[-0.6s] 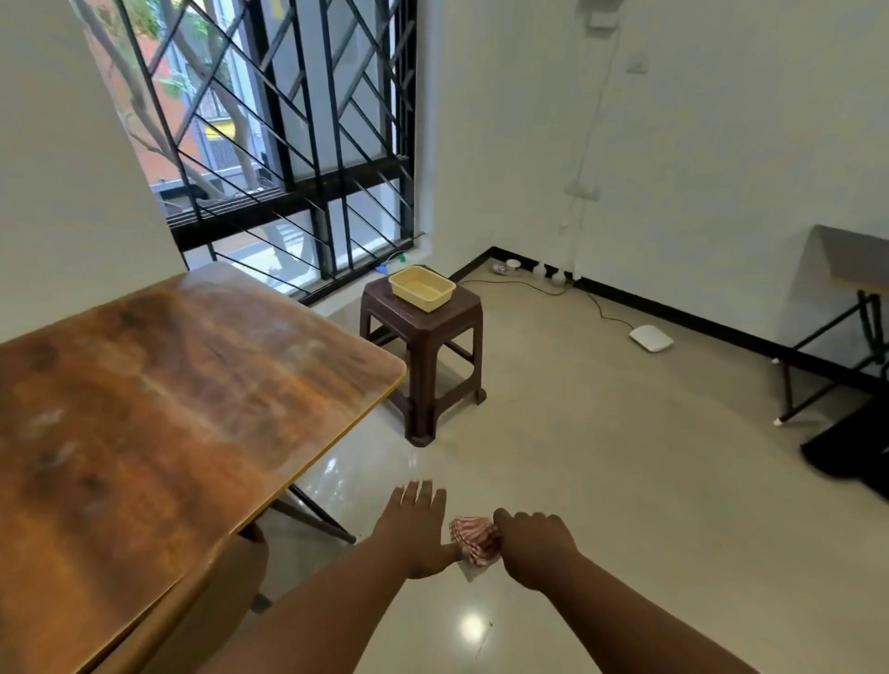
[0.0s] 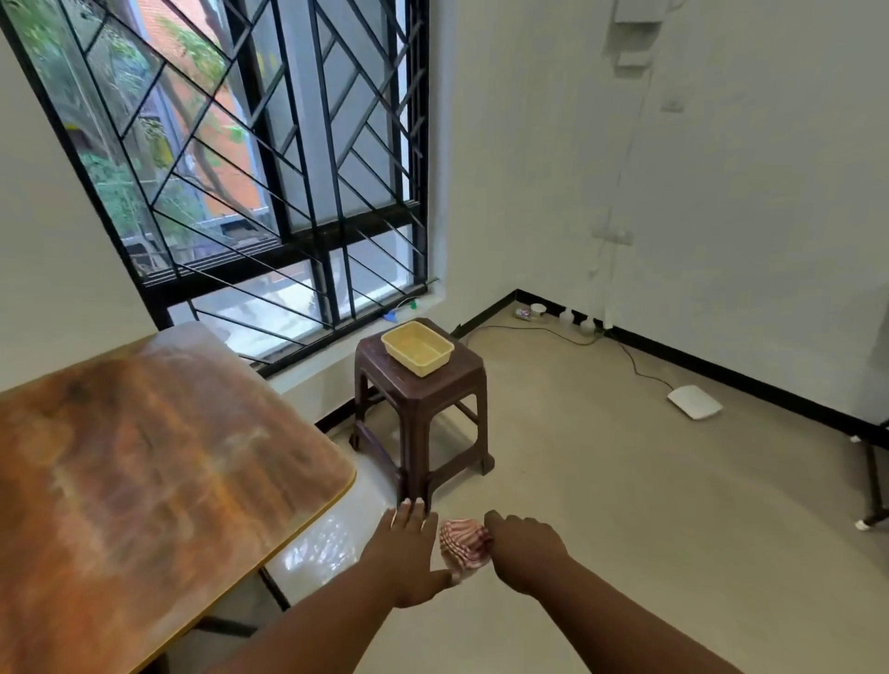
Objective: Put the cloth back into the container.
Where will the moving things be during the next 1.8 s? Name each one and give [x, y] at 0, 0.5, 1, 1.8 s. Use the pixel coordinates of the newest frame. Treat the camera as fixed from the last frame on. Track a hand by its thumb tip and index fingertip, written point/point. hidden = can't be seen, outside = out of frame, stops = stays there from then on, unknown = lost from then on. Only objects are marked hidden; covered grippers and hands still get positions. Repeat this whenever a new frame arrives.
red and white checkered cloth: [464, 545] [459, 434] [430, 363] [431, 317]
left hand: [458, 568]/[433, 500] [457, 446]/[438, 408] [427, 378]/[410, 348] [429, 337]/[408, 319]
right hand: [503, 542]/[493, 519] [485, 429]/[478, 414] [451, 365]/[448, 357] [439, 316]/[439, 322]

